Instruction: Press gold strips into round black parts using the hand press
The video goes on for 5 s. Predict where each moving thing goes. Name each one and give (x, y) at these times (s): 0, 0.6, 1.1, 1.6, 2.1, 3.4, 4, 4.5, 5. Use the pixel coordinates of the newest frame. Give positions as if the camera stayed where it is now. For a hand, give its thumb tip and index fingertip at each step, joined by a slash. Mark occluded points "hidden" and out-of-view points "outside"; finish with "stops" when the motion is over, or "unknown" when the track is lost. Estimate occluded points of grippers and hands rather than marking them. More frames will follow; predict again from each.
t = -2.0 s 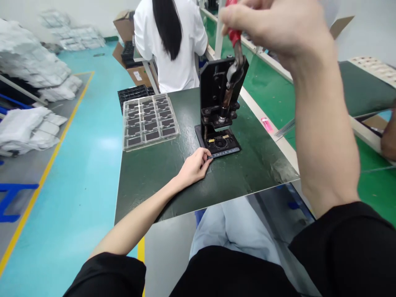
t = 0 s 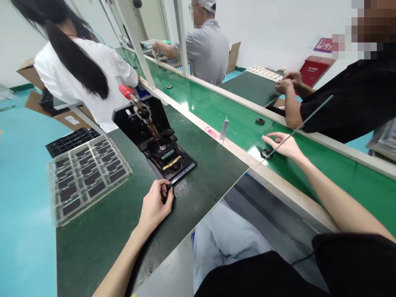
round black part: (266, 153) (273, 184) (185, 194) stops
left hand: (171, 189)/(169, 186) (175, 192)/(177, 191) (187, 196)/(187, 188) (196, 201)/(194, 191) (196, 202)/(193, 190) (199, 200)/(191, 188) (186, 198)/(186, 189) (199, 203)/(186, 188) (196, 200)/(185, 188)
right hand: (260, 137)/(265, 139) (268, 177)/(266, 172) (204, 190)/(194, 188) (177, 158)/(179, 166) (176, 160)/(176, 164) (181, 156)/(186, 161) (193, 190)/(197, 194) (188, 184)/(193, 189) (189, 186)/(195, 191)

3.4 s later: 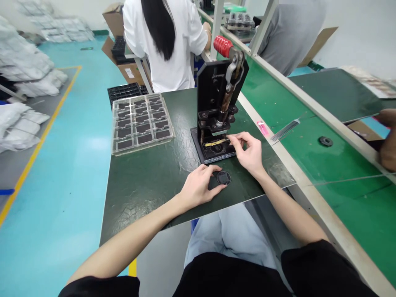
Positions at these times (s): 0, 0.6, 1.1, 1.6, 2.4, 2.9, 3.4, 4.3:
left hand: (224, 186)/(221, 172) (214, 178)/(217, 170) (224, 188)/(218, 170) stops
right hand: (229, 137)/(228, 145) (226, 175)/(225, 180) (222, 167)/(223, 174) (222, 169)/(224, 176) (240, 157)/(239, 165) (228, 170)/(225, 165) (229, 165)/(226, 169) (234, 162)/(231, 168)

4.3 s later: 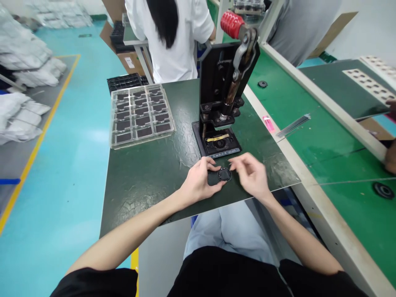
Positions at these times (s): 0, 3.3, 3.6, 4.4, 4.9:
round black part: (225, 174) (220, 141) (219, 140) (232, 151) (353, 156)
left hand: (224, 182)/(216, 168) (207, 162)/(205, 149) (206, 162)/(204, 149) (204, 159)/(200, 148) (203, 157)/(196, 147)

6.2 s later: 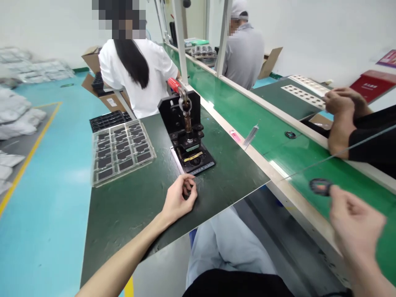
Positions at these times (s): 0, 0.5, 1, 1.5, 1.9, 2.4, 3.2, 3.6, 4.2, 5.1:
round black part: (320, 186) (205, 186) (205, 186) (205, 187) stops
thin metal strip: hidden hidden hidden hidden (260, 141) (272, 141) (223, 144) (223, 146) (234, 151) (225, 169)
left hand: (194, 188)/(194, 180) (205, 197)/(205, 181) (204, 195)/(205, 184) (204, 196)/(206, 184) (203, 196)/(205, 185) (205, 196)/(206, 185) (207, 197)/(207, 185) (210, 196)/(208, 180) (212, 196)/(204, 179) (211, 196)/(204, 179)
right hand: (321, 186)/(316, 194) (217, 185)/(213, 183) (267, 155)/(250, 157) (274, 120)/(258, 125) (278, 129)/(264, 137) (258, 141)/(255, 149) (201, 151)/(201, 157) (199, 155)/(199, 159) (207, 162)/(210, 167) (209, 181)/(210, 186)

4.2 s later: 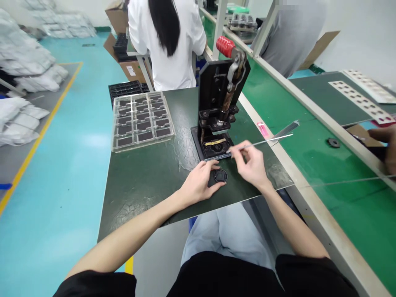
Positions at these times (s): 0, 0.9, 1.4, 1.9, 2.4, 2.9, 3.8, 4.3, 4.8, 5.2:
thin metal strip: (263, 142) (246, 161) (236, 160) (237, 174) (238, 173) (256, 176) (243, 160) (231, 161) (278, 167) (262, 185)
left hand: (224, 184)/(220, 165) (224, 184)/(220, 165) (224, 184)/(218, 165) (226, 184)/(221, 166) (231, 190)/(231, 191) (230, 192)/(231, 193) (221, 183)/(219, 165) (221, 182)/(218, 163) (221, 183)/(217, 164) (221, 179)/(215, 162)
right hand: (229, 149)/(230, 154) (225, 168)/(225, 174) (221, 168)/(223, 174) (243, 164)/(238, 161) (244, 165)/(240, 156) (237, 182)/(236, 188) (224, 166)/(223, 170) (221, 167)/(220, 173) (248, 159)/(242, 160) (265, 170)/(252, 159)

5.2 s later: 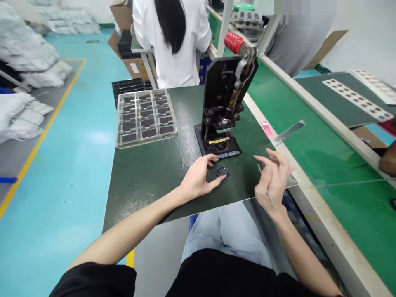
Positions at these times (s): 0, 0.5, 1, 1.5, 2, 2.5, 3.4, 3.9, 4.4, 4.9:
round black part: (223, 172) (223, 175) (225, 146) (221, 145) (221, 145) (221, 145) (221, 145) (218, 144) (358, 204) hidden
red-handled press lever: (234, 43) (234, 43) (234, 43) (234, 43) (254, 56) (279, 73) (234, 40) stops
thin metal strip: (265, 184) (231, 178) (234, 147) hidden hidden hidden hidden (223, 136) hidden hidden
left hand: (224, 178)/(217, 160) (211, 163)/(209, 157) (209, 161)/(206, 156) (209, 162)/(207, 156) (211, 167)/(208, 155) (209, 167)/(208, 155) (208, 168)/(207, 154) (206, 167)/(206, 154) (205, 164)/(202, 152) (205, 162)/(201, 151)
right hand: (268, 170)/(256, 158) (219, 182)/(219, 166) (225, 153)/(222, 141) (250, 133)/(251, 133) unknown

